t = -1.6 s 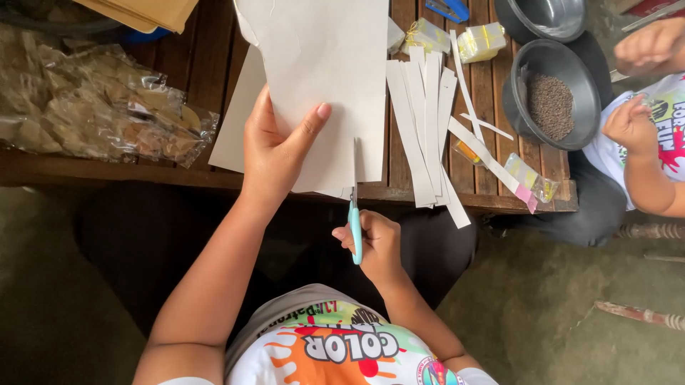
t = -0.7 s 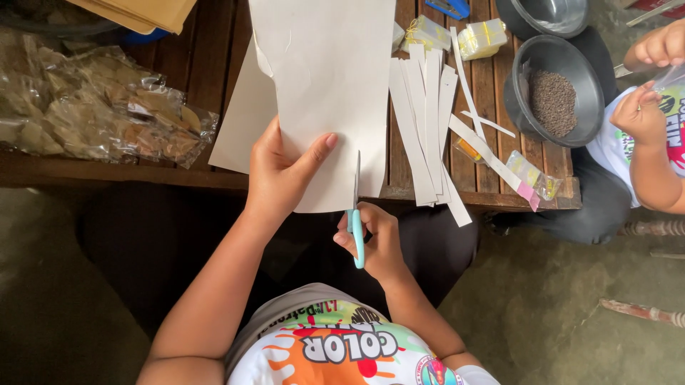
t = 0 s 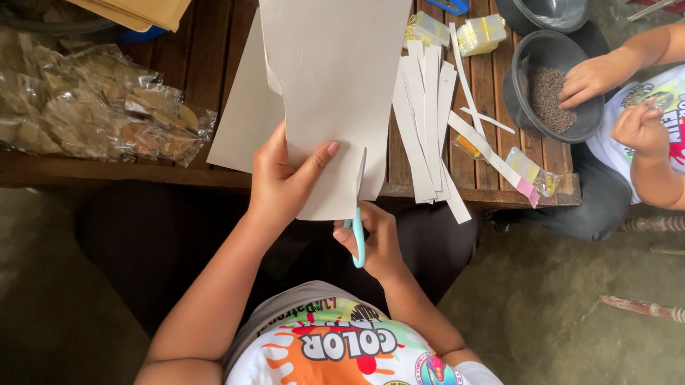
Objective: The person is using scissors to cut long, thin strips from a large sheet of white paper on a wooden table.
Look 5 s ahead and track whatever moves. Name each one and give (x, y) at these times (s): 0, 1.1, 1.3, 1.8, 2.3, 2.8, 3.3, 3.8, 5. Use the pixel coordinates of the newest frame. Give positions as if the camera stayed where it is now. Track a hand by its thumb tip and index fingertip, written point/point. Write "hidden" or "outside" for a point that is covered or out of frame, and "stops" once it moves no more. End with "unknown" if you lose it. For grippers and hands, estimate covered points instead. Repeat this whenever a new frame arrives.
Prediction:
light blue-handled scissors: (358, 207) (359, 199) (357, 200) (356, 199) (360, 199) (363, 203) (353, 220) (345, 214) hidden
large white paper sheet: (334, 94) (324, 99) (323, 99) (329, 104) (327, 107) (325, 108) (312, 109) (319, 111) (323, 127)
left hand: (344, 144)/(324, 144) (343, 157)/(322, 151) (340, 158)/(319, 161) (340, 166)/(320, 165) (344, 168)/(324, 168) (339, 178)/(325, 174) (318, 125)/(304, 144) (311, 116)/(291, 145) (334, 159)/(321, 174)
right hand: (331, 227)/(335, 231) (331, 216)/(357, 237) (331, 220)/(348, 238) (328, 221)/(349, 234) (336, 214)/(361, 235) (339, 210)/(353, 235) (334, 234)/(352, 248) (327, 240)/(333, 247) (342, 224)/(336, 208)

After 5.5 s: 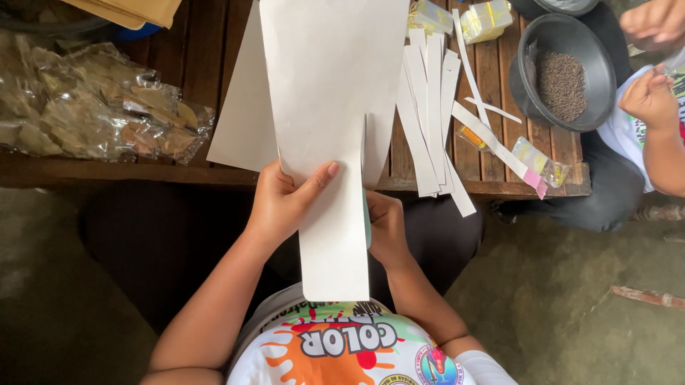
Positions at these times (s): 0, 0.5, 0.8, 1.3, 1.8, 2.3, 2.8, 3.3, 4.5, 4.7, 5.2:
light blue-handled scissors: (366, 203) (367, 207) (358, 204) (365, 195) (363, 195) (366, 171) (368, 162) (366, 117) (438, 130) (410, 175) (348, 225)
large white paper sheet: (330, 139) (324, 138) (315, 145) (328, 182) (326, 177) (332, 189) (334, 175) (333, 163) (260, 78) (271, 77) (263, 78)
thin white paper strip: hidden hidden hidden hidden hidden hidden hidden (370, 198) (421, 144) (403, 139) (403, 139)
left hand: (337, 168)/(325, 181) (336, 171)/(325, 178) (314, 124)/(299, 130) (338, 152)/(320, 166) (336, 150)/(318, 162) (342, 159)/(323, 173) (344, 138)/(326, 148) (348, 127)/(329, 126) (243, 107)/(236, 67) (241, 83)/(230, 41) (201, 42)/outside
right hand: (341, 217)/(340, 193) (348, 213)/(344, 201) (337, 206)/(358, 237) (335, 201)/(355, 227) (342, 205)/(338, 192) (344, 188)/(345, 171) (344, 160)/(366, 196) (353, 136)/(359, 161) (422, 153)/(460, 137) (386, 201)/(411, 199) (335, 268)/(340, 237)

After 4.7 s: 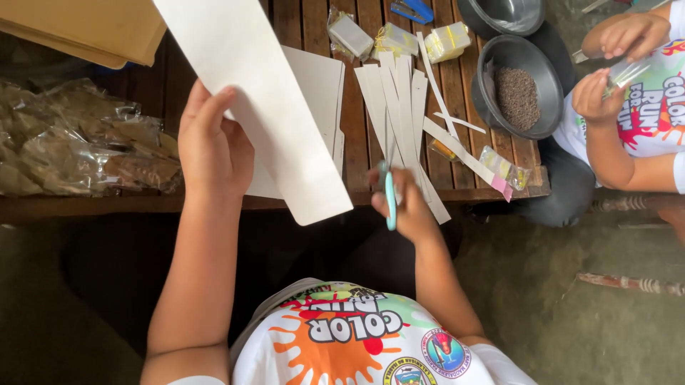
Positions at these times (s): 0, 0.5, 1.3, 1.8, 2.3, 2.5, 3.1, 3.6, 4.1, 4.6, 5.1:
light blue-handled scissors: (387, 174) (333, 221) (325, 220) (327, 219) (328, 219) (330, 218) (330, 220) (330, 219) (331, 213) (331, 208) (337, 207)
large white paper sheet: (257, 88) (252, 85) (275, 85) (277, 88) (270, 89) (277, 89) (280, 88) (282, 88) (277, 87) (270, 87) (303, 96)
left hand: (231, 92)/(220, 57) (198, 55)/(194, 19) (268, 114)/(274, 98) (285, 123)/(283, 105) (276, 120)/(273, 101) (283, 125)/(279, 106) (287, 127)/(284, 114) (294, 130)/(286, 112) (295, 130)/(283, 109) (289, 139)/(269, 99) (299, 167)/(294, 111)
right hand: (367, 198)/(390, 196) (323, 262)/(326, 234) (310, 251)/(327, 240) (310, 249)/(323, 240) (311, 249)/(332, 243) (312, 249)/(325, 239) (312, 251)/(317, 235) (314, 250)/(316, 234) (318, 238)/(330, 245) (316, 237)/(333, 249) (322, 231)/(334, 241)

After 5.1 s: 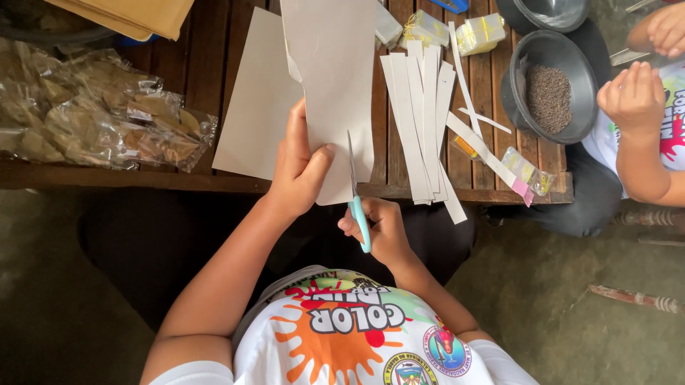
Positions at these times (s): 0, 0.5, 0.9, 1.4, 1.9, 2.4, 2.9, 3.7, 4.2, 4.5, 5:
light blue-handled scissors: (355, 196) (352, 197) (353, 196) (354, 201) (365, 204) (366, 195) (369, 198) (367, 205) (366, 236) hidden hidden
large white paper sheet: (334, 77) (334, 78) (335, 80) (324, 83) (339, 96) (359, 103) (355, 110) (344, 107) (334, 96) (336, 107) (333, 111)
left hand: (324, 151)/(323, 93) (325, 152)/(323, 96) (327, 155)/(327, 100) (325, 154)/(323, 107) (338, 161)/(340, 119) (339, 175)/(347, 129) (346, 181)/(351, 139) (344, 179)/(340, 131) (334, 95)/(327, 93) (341, 118)/(331, 124) (339, 125)/(329, 133)
right hand: (339, 220)/(350, 231) (333, 218)/(344, 235) (335, 218)/(342, 226) (336, 222)/(333, 223) (346, 222)/(347, 221) (342, 216)/(349, 222) (340, 216)/(349, 218) (351, 216)/(347, 202) (348, 208)/(375, 237) (348, 207)/(382, 234) (347, 203)/(378, 230)

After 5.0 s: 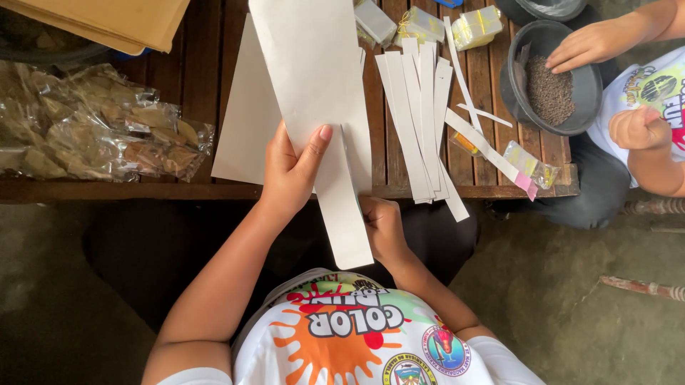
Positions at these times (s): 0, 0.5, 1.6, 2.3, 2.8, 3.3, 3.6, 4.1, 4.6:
light blue-handled scissors: hidden hidden hidden (361, 194) (362, 183) (358, 176) (359, 166) (346, 148) (351, 165)
large white paper sheet: (319, 115) (337, 151) (325, 153) (335, 183) (339, 190) (338, 196) (342, 199) (313, 167) (282, 134)
thin white paper strip: hidden hidden hidden hidden hidden hidden hidden (362, 201) (355, 177)
left hand: (326, 129)/(318, 137) (342, 152)/(330, 158) (318, 102)/(315, 111) (338, 137)/(331, 150) (348, 145)/(337, 157) (342, 148)/(335, 166) (348, 151)/(341, 166) (308, 123)/(302, 117) (260, 129)/(264, 105)
right hand: (340, 206)/(373, 232) (344, 218)/(337, 205) (341, 205)/(368, 230) (337, 200)/(368, 228) (338, 192)/(365, 223) (336, 184)/(360, 218) (340, 177)/(361, 206) (339, 166)/(351, 175) (349, 185)/(365, 173)

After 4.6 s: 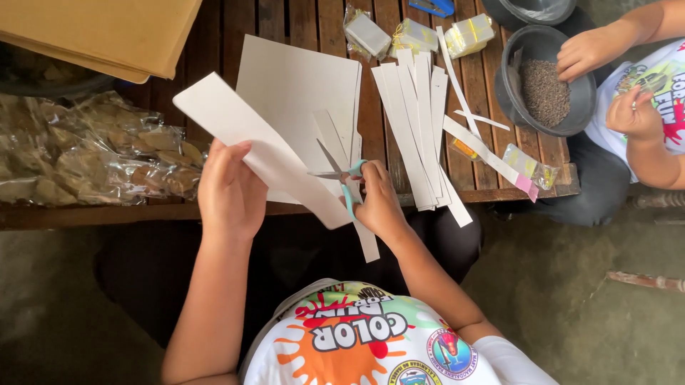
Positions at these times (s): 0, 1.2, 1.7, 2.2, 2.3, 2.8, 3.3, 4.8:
light blue-handled scissors: (342, 175) (407, 162) (342, 208) stops
large white paper sheet: (268, 152) (272, 70) (275, 91) (283, 93) (283, 93) (284, 93) (279, 110) (308, 111)
thin white paper strip: (347, 187) (405, 125) hidden hidden hidden hidden hidden hidden
left hand: (246, 149)/(249, 125) (272, 153)/(212, 90) (297, 152)/(291, 135) (300, 154)/(297, 139) (300, 153)/(296, 137) (302, 152)/(294, 130) (259, 120)/(264, 128) (295, 135)/(293, 145)
right hand: (342, 195)/(357, 183) (379, 185)/(397, 180) (332, 242)/(342, 226) (330, 242)/(340, 226) (331, 242)/(340, 228) (332, 234)/(350, 240) (327, 236)/(349, 244) (323, 237)/(350, 247)

